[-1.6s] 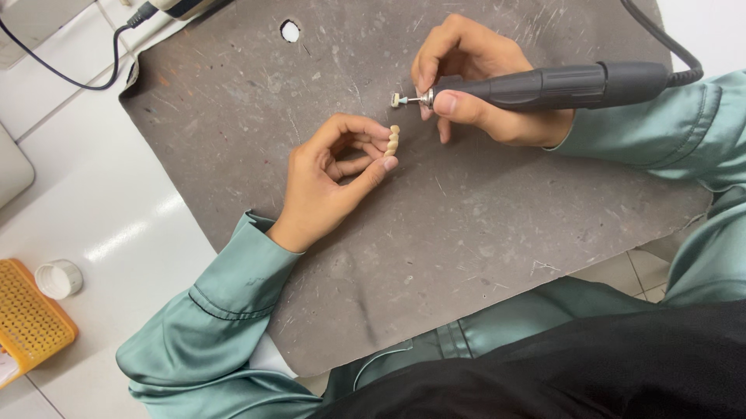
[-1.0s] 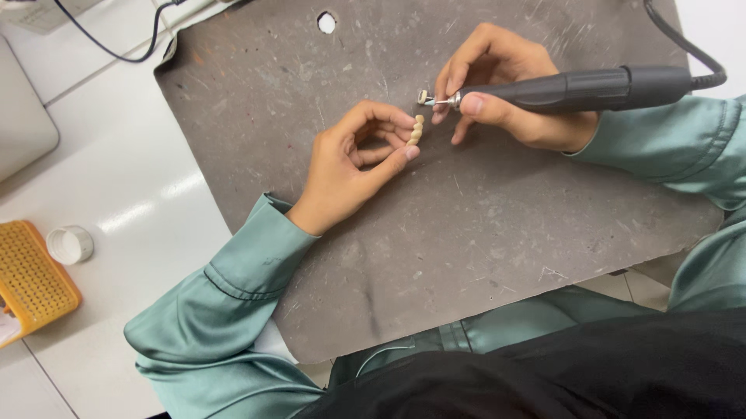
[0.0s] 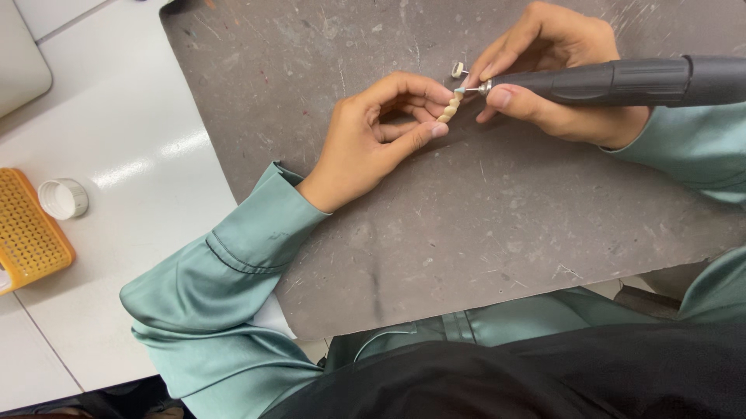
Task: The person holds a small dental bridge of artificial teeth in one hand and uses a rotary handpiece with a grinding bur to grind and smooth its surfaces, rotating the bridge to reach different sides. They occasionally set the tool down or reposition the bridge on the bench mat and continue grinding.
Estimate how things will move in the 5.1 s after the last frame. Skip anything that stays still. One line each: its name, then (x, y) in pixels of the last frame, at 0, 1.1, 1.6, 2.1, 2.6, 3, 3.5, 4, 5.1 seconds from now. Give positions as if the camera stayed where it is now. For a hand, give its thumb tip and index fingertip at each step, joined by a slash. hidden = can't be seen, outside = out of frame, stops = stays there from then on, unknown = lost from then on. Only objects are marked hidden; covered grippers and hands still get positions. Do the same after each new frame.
dark gray rotary handpiece: (612, 83) (610, 85) (608, 84) (607, 85) (606, 85) (607, 81) (609, 86) (608, 92) (611, 107)
right hand: (492, 95)/(501, 71) (491, 100)/(498, 74) (496, 99)/(502, 75) (486, 105)/(493, 76) (485, 106)/(494, 80) (487, 98)/(488, 73) (486, 101)/(491, 72) (491, 107)/(499, 79) (485, 113)/(492, 86)

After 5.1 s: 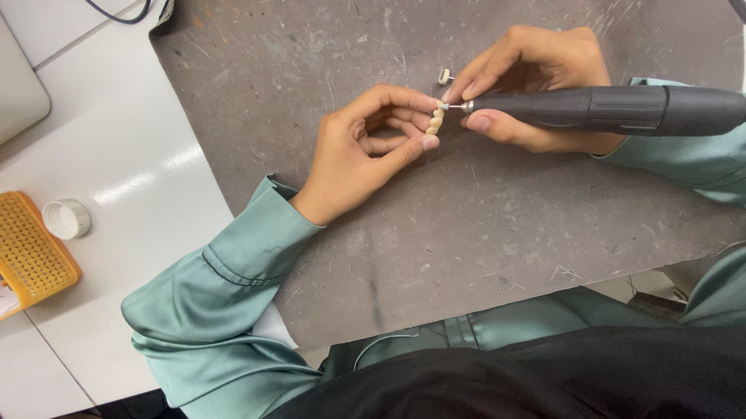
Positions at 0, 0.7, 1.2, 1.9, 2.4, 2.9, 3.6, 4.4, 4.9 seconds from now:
dark gray rotary handpiece: (594, 109) (603, 112) (598, 103) (590, 99) (597, 95) (599, 107) (598, 104) (602, 86) (606, 85)
left hand: (426, 142)/(431, 106) (426, 137)/(432, 103) (421, 122)/(428, 98) (427, 123)/(429, 98) (429, 124)/(424, 106) (430, 130)/(425, 112) stops
right hand: (471, 119)/(476, 92) (482, 118)/(490, 87) (476, 113)/(478, 77) (473, 112)/(479, 78) (474, 107)/(480, 72) (478, 119)/(485, 91) (479, 119)/(485, 88) (485, 101)/(480, 72) (487, 96)/(482, 70)

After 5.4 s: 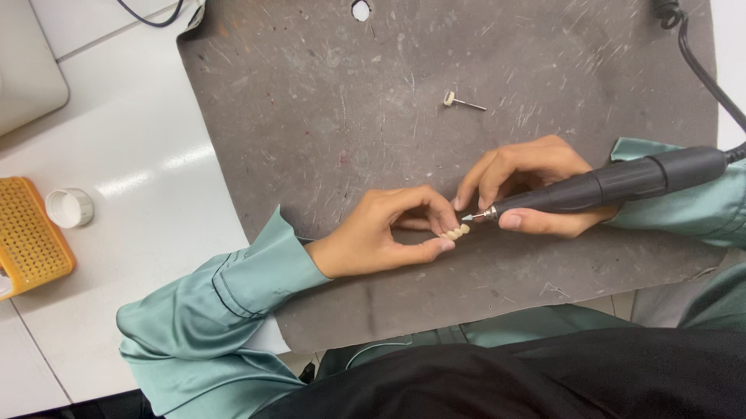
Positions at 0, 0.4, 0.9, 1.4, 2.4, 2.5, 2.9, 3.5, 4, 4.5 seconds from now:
ivory dental bridge: (456, 233) (454, 227) (454, 228) (427, 162) (432, 169) (432, 169) (432, 168) (434, 170) (435, 170) (444, 252)
dark gray rotary handpiece: (604, 186) (600, 186) (598, 186) (611, 148) (599, 159) (598, 160) (597, 160) (596, 161) (596, 163) (608, 187)
left hand: (447, 246)/(451, 226) (446, 242)/(448, 221) (446, 244)/(448, 221) (424, 186)/(422, 160) (428, 187)/(426, 162) (427, 187)/(425, 162) (427, 186)/(425, 163) (429, 187)/(427, 164) (430, 188)/(428, 165) (434, 261)/(441, 241)
right hand: (504, 221)/(492, 207) (500, 219)/(486, 202) (499, 220)/(483, 203) (505, 161)/(490, 137) (493, 173)/(484, 145) (492, 174)/(484, 145) (490, 175)/(483, 149) (489, 179)/(483, 152) (491, 183)/(483, 156) (511, 240)/(491, 228)

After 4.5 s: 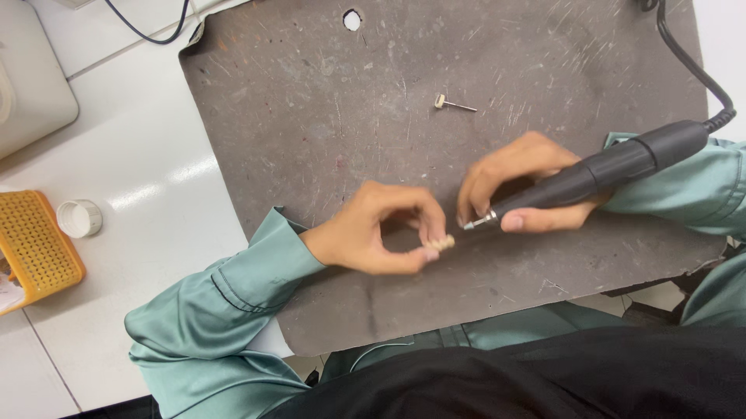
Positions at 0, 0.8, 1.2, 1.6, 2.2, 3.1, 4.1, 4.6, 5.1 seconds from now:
ivory dental bridge: (441, 244) (444, 266) (441, 264) (441, 264) (444, 258) (449, 218) (447, 241) (447, 199) (449, 220)
dark gray rotary handpiece: (597, 172) (582, 210) (579, 209) (577, 206) (574, 195) (585, 174) (595, 186) (590, 174) (592, 191)
left hand: (431, 254)/(437, 234) (432, 279)/(444, 261) (431, 278)/(443, 259) (437, 279)/(447, 261) (438, 272)/(446, 253) (441, 237)/(445, 218) (440, 254)/(444, 233) (442, 222)/(440, 195) (448, 243)/(444, 219)
right hand: (505, 230)/(485, 219) (499, 271)/(483, 259) (493, 270)/(478, 257) (496, 267)/(478, 255) (496, 252)/(475, 239) (496, 224)/(476, 215) (509, 239)/(490, 226) (491, 199)/(472, 183) (496, 221)/(480, 204)

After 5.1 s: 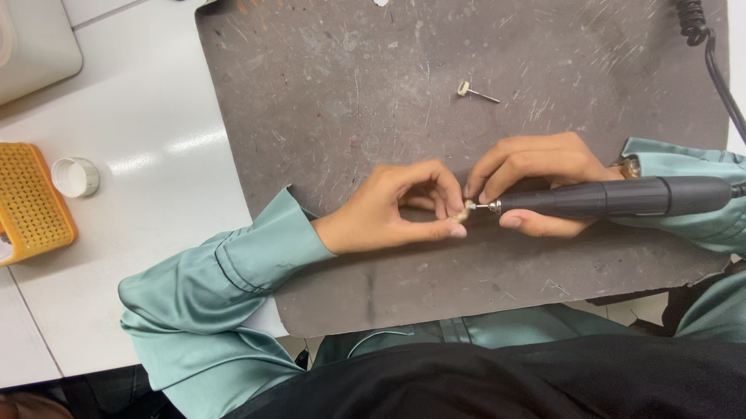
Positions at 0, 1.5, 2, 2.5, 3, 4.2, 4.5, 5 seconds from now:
ivory dental bridge: (462, 214) (465, 245) (465, 243) (467, 228) (465, 219) (466, 217) stops
dark gray rotary handpiece: (611, 198) (599, 201) (601, 198) (608, 191) (605, 184) (599, 190) (599, 191) (611, 186)
left hand: (459, 237)/(456, 213) (458, 264)/(458, 242) (456, 259)/(456, 239) (458, 248)/(458, 226) (459, 241)/(459, 217) (462, 235)/(460, 209) stops
right hand: (508, 219)/(494, 201) (504, 242)/(490, 231) (506, 241)/(493, 228) (509, 226)/(497, 219) (507, 219)/(493, 208) (499, 221)/(487, 202) (497, 219)/(488, 200) (507, 208)/(495, 193)

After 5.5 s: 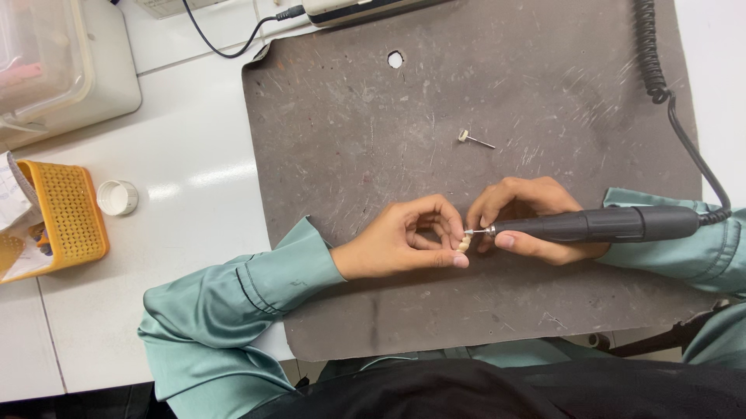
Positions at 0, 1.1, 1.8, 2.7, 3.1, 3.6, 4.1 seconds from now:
ivory dental bridge: (464, 243) (464, 243) (463, 234) (462, 233) (463, 233) (462, 238) (460, 160)
dark gray rotary handpiece: (592, 226) (592, 224) (595, 213) (593, 217) (592, 217) (592, 220) (596, 142)
left hand: (460, 262)/(459, 238) (458, 265)/(458, 242) (459, 252)/(459, 230) (458, 253)/(456, 228) (458, 253)/(456, 230) (459, 258)/(455, 233) (456, 178)/(452, 155)
right hand: (501, 243)/(491, 228) (501, 243)/(489, 228) (505, 228)/(490, 216) (503, 229)/(489, 215) (502, 234)/(490, 220) (503, 246)/(488, 234) (500, 161)/(482, 150)

